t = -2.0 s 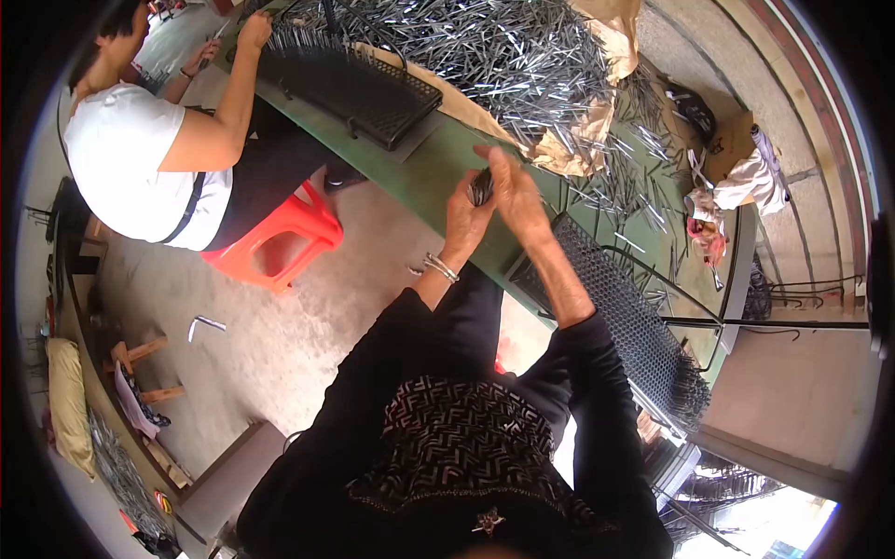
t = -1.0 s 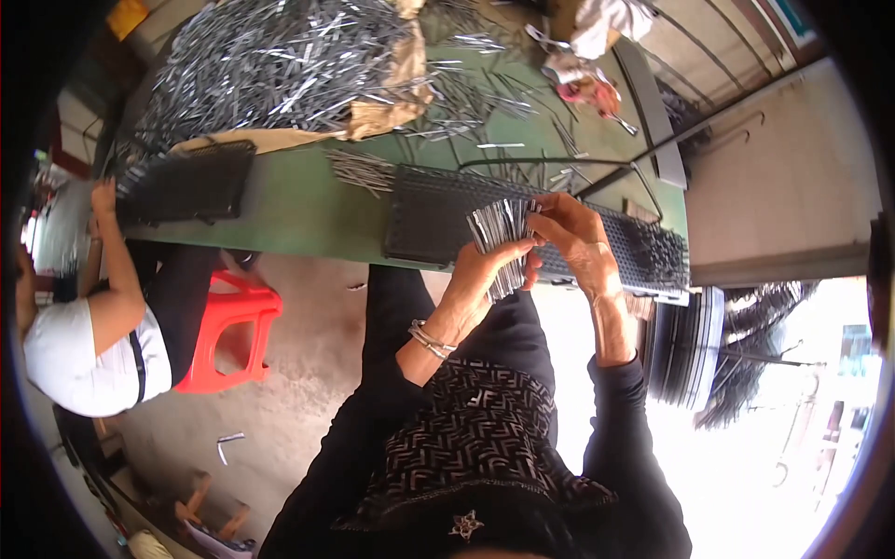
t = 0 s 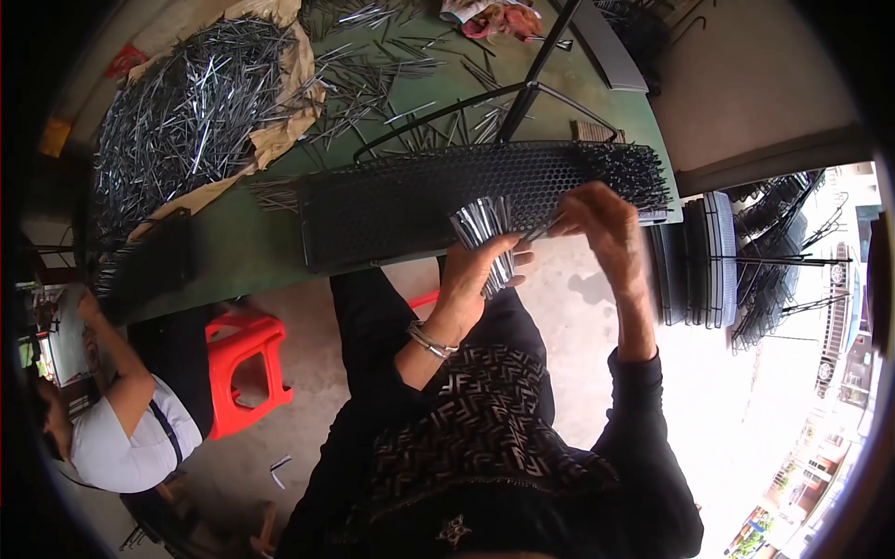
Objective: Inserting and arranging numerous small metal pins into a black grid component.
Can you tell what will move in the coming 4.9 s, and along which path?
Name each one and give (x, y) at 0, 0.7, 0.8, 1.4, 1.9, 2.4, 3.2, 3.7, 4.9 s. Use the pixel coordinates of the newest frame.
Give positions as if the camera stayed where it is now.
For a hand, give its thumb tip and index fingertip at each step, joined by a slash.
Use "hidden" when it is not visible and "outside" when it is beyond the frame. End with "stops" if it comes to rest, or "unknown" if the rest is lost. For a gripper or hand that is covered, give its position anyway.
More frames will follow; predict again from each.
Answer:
bundle of thin metal pins: (487, 235) (499, 239) (499, 237) (504, 231) (502, 230) (508, 236) (514, 237) stops
left hand: (514, 236)/(517, 232) (524, 235)/(529, 240) (523, 234)/(528, 240) (532, 229)/(533, 236) (529, 226)/(532, 231) (539, 233)/(541, 229) (543, 241)/(544, 236) stops
right hand: (568, 203)/(561, 200) (600, 138)/(598, 135) (600, 136)/(596, 132) (578, 132)/(578, 124) (572, 131)/(577, 125) (545, 207)/(537, 203) (555, 212)/(547, 211) (576, 205)/(569, 204) (581, 141)/(582, 136)

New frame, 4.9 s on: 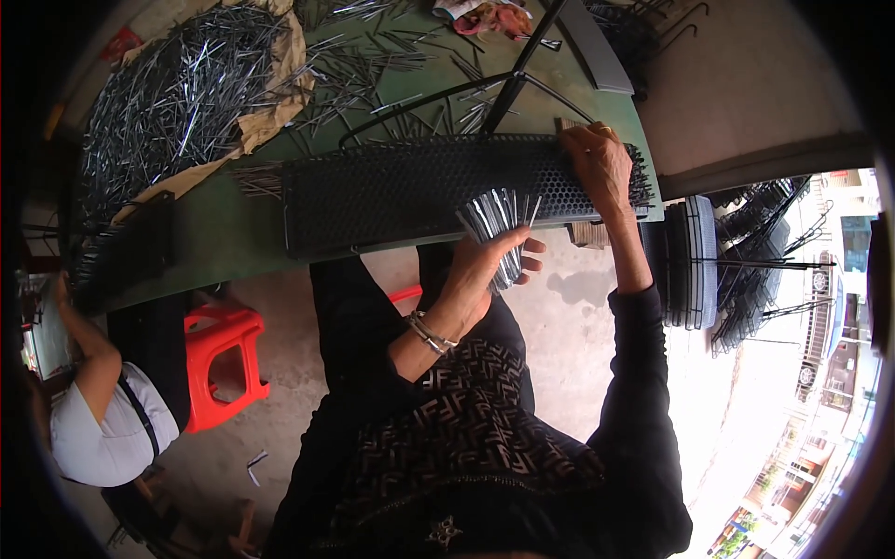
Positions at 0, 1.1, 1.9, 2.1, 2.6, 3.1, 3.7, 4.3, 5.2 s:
bundle of thin metal pins: (498, 231) (495, 231) (509, 233) (504, 232) (515, 240) (506, 237) (515, 245) stops
left hand: (526, 228)/(527, 230) (528, 228)/(531, 228) (536, 227)/(538, 227) (533, 230)/(534, 226) (546, 240)/(547, 238) (535, 234)/(536, 234) (540, 240)/(544, 245) stops
right hand: (566, 136)/(567, 132) (581, 194)/(571, 190) (580, 155)/(587, 146) (550, 192)/(550, 184) (554, 223)/(549, 220) (623, 178)/(616, 171) (617, 170)/(614, 164) (606, 165)/(603, 160) (598, 162)/(598, 156)

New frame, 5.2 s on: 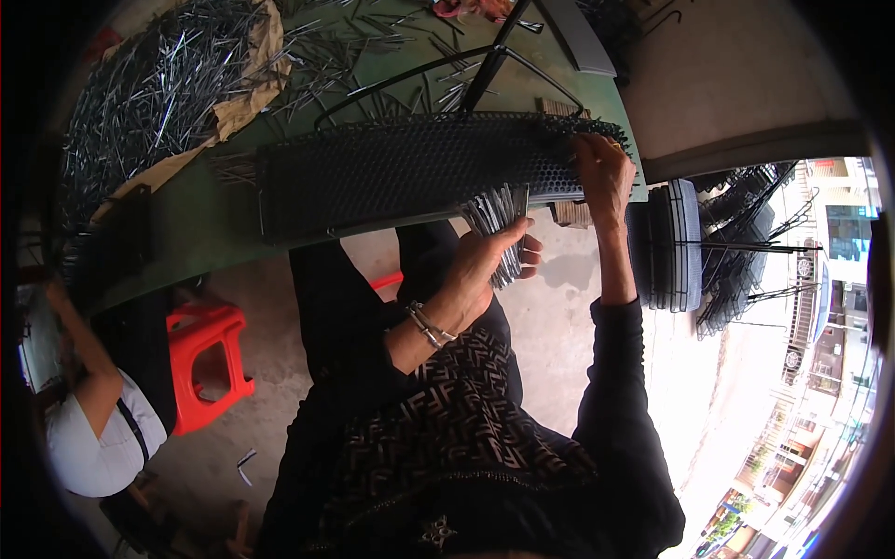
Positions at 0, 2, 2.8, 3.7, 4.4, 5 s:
left hand: (522, 219)/(530, 226) (540, 235)/(542, 238) (519, 214)/(522, 219) (514, 221)/(522, 227) (521, 219)/(527, 230) (524, 220)/(533, 229)
right hand: (580, 140)/(580, 134) (553, 214)/(549, 216) (622, 167)/(618, 164) (605, 160)/(603, 158) (597, 162)/(593, 153) (598, 167)/(598, 160)

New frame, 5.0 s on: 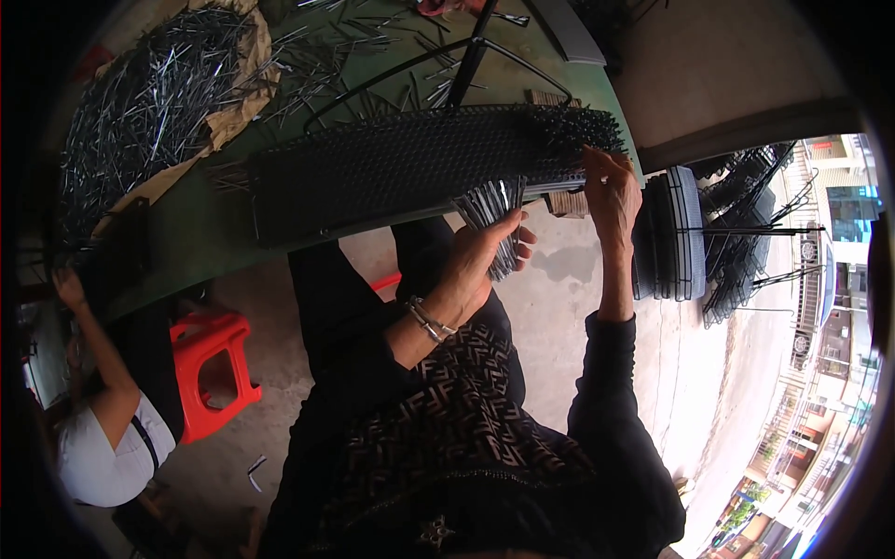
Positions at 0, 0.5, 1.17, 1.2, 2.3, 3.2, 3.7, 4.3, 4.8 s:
bundle of thin metal pins: (494, 218) (495, 220) (490, 219) (489, 218) (476, 206) stops
left hand: (517, 212)/(526, 220) (519, 215)/(524, 223) (520, 214)/(525, 216) (519, 214)/(524, 216) (502, 190)/(510, 195) (502, 192)/(504, 200) (502, 194)/(505, 201) (511, 201)/(513, 200) (510, 202)/(510, 199)
right hand: (590, 155)/(589, 148) (587, 154)/(580, 140) (528, 189)/(528, 199) (529, 188)/(528, 197) (562, 103)/(559, 97) (539, 93)/(538, 90) (534, 100)/(534, 95) (515, 174)/(508, 176) (526, 173)/(517, 177)

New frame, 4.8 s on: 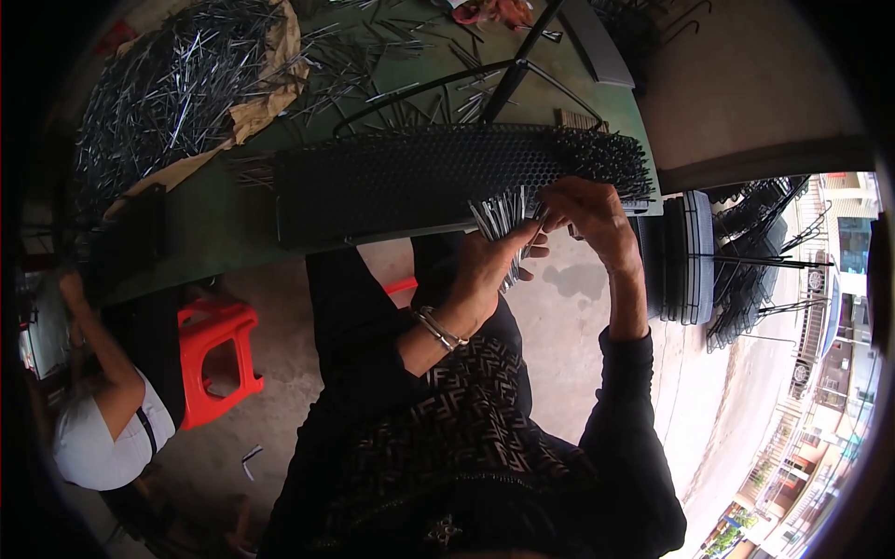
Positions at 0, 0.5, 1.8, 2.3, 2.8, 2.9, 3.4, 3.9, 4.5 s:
right hand: (554, 198)/(544, 200) (603, 142)/(600, 133) (590, 146)/(586, 140) (578, 146)/(585, 138) (547, 207)/(546, 209) (547, 209)/(547, 211) (565, 206)/(560, 204) (610, 163)/(608, 157) (609, 159)/(607, 152)

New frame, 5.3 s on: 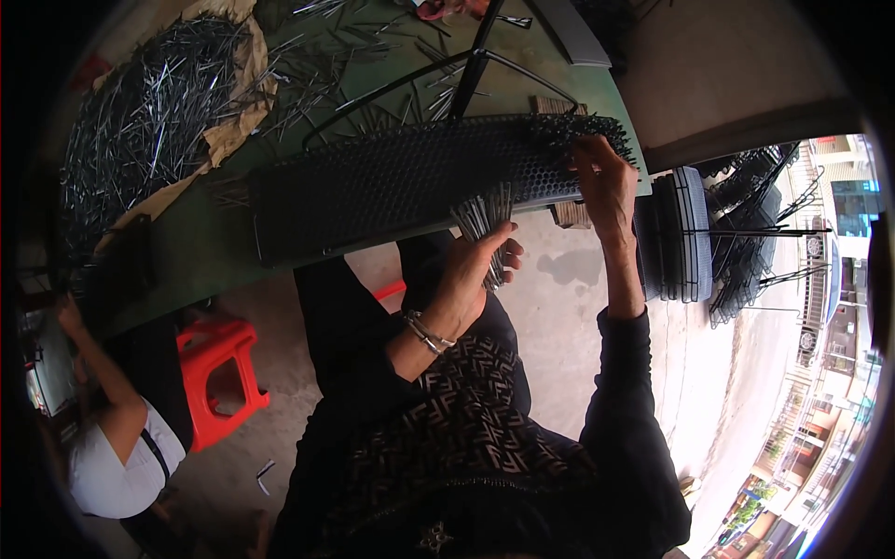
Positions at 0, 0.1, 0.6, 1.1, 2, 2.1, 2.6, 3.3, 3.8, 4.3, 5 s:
bundle of thin metal pins: (485, 224) (485, 224) (488, 226) (499, 239) (477, 228) (481, 230) (479, 228) (487, 231) (489, 233) (496, 240) (496, 245)
left hand: (508, 223)/(514, 233) (508, 224)/(514, 233) (512, 226)/(517, 230) (527, 235)/(529, 241) (509, 222)/(509, 221) (511, 221)/(513, 222) (501, 221)/(509, 223) (510, 226)/(513, 235) (511, 230)/(517, 238) (517, 239)/(525, 246) (519, 242)/(527, 247)
right hand: (578, 148)/(576, 142) (575, 149)/(572, 143) (555, 164)/(564, 142) (541, 205)/(535, 213) (601, 184)/(593, 178) (614, 174)/(610, 166) (603, 169)/(602, 162) (602, 163)/(598, 157) (588, 164)/(583, 156) (579, 160)/(579, 152) (576, 155)/(577, 154)

